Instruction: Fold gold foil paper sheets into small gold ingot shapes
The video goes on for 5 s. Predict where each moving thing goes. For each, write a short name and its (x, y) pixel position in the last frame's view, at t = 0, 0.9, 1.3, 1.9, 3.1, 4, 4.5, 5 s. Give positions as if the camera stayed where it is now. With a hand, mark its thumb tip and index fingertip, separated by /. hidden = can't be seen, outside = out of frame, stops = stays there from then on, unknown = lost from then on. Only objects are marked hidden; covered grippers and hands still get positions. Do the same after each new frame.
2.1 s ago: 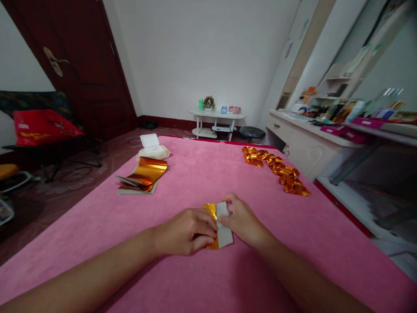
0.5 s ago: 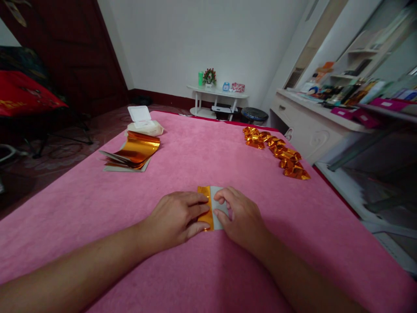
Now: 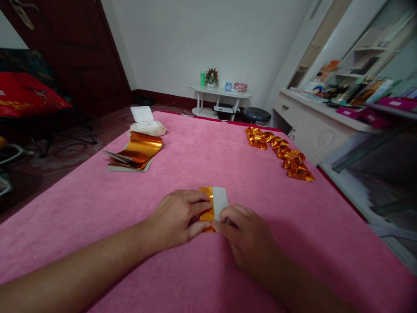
left hand: (211, 226)/(216, 206) (200, 228)/(208, 220) (195, 224)/(206, 222) (202, 218)/(208, 220) (207, 231)/(208, 224) (214, 215)/(215, 215) (214, 212)/(213, 213) (207, 212)/(217, 210)
right hand: (224, 228)/(213, 231) (215, 232)/(211, 229) (217, 232)/(213, 226) (217, 233)/(213, 228) (226, 235)/(222, 235) (228, 233)/(222, 228) (229, 233)/(222, 227) (228, 237)/(218, 239)

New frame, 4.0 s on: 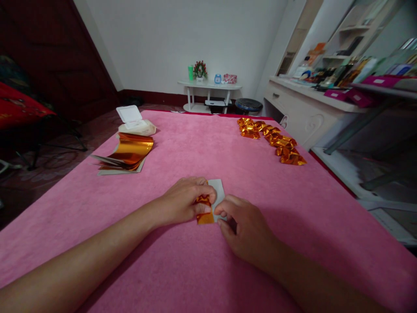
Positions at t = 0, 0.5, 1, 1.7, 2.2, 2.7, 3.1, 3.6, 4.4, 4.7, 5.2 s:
left hand: (210, 207)/(211, 206) (210, 204)/(209, 205) (203, 204)/(212, 201) (207, 207)/(208, 210) (207, 208)/(203, 211) (209, 209)/(207, 212) (205, 209)/(204, 213) (208, 208)/(202, 211) (209, 210)/(204, 215) stops
right hand: (225, 222)/(218, 218) (226, 221)/(218, 217) (225, 226)/(216, 229) (226, 228)/(216, 230) (227, 230)/(220, 234) (227, 229)/(220, 234) (227, 228)/(220, 233) (228, 228)/(220, 233) (234, 232)/(221, 241) (235, 232)/(219, 238) (235, 228)/(210, 219)

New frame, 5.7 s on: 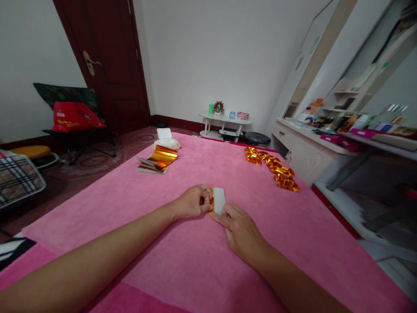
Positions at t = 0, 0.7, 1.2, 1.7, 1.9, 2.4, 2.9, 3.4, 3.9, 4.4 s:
small folded gold foil sheet with grey backing: (216, 202) (213, 201) (217, 205) (219, 198) (219, 204) (229, 210) (225, 208) (218, 203) (218, 199) (217, 197)
left hand: (211, 208)/(206, 208) (212, 209)/(200, 190) (212, 209)/(204, 200) (217, 189)/(218, 186) (220, 197)/(220, 194) (227, 203)/(224, 197) (223, 198)/(223, 197) (223, 192)/(226, 191) (215, 214)/(223, 208) (214, 211)/(220, 209)
right hand: (226, 224)/(212, 220) (222, 212)/(212, 212) (209, 193)/(211, 190) (229, 199)/(233, 203) (234, 204)/(243, 211) (236, 204)/(239, 208) unknown

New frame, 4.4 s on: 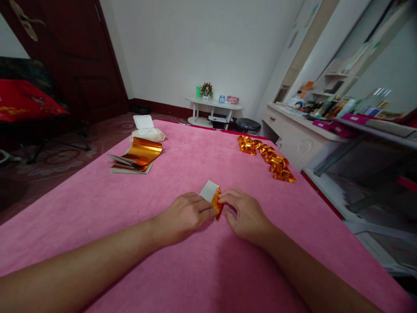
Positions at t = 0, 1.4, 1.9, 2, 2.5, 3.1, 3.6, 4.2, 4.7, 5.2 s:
small folded gold foil sheet with grey backing: (212, 199) (211, 197) (210, 197) (210, 197) (208, 199) (208, 191) stops
left hand: (209, 218)/(216, 214) (205, 209)/(208, 212) (207, 216)/(209, 218) (206, 215)/(208, 218) (205, 219)/(206, 224) (209, 206)/(210, 210) (205, 209)/(210, 212) (205, 212)/(209, 213) (212, 220)/(213, 211) (213, 218)/(214, 213)
right hand: (230, 211)/(218, 205) (220, 212)/(214, 213) (218, 209)/(214, 211) (218, 209)/(215, 211) (216, 208)/(217, 212) (216, 196)/(219, 199) (215, 196)/(217, 200) (214, 196)/(217, 199) (215, 195)/(217, 199) (218, 195)/(221, 182)

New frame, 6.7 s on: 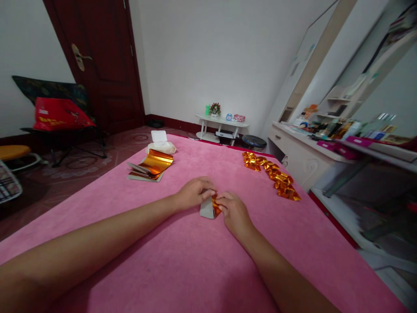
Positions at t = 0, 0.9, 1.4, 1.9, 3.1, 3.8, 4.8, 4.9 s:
small folded gold foil sheet with grey backing: (211, 206) (214, 216) stops
left hand: (215, 194)/(217, 196) (204, 207)/(208, 213) (210, 229)/(211, 226) (210, 229)/(215, 227) (208, 230)/(220, 225) (207, 230)/(218, 227) (207, 229)/(223, 223) (208, 230)/(223, 224)
right hand: (221, 205)/(212, 206) (227, 214)/(217, 218) (225, 228)/(218, 227) (226, 228)/(220, 228) (228, 221)/(225, 224) (220, 211)/(215, 209) (227, 223)/(221, 225) (228, 224)/(221, 227)

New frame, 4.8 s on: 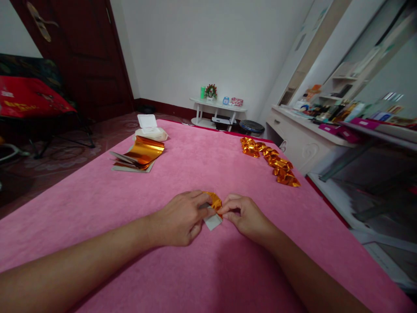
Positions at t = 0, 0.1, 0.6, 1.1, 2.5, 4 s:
left hand: (202, 223)/(220, 215) (203, 224)/(220, 216) (208, 221)/(220, 216) (214, 220)/(221, 220) (213, 215)/(209, 218) (216, 224)/(225, 222)

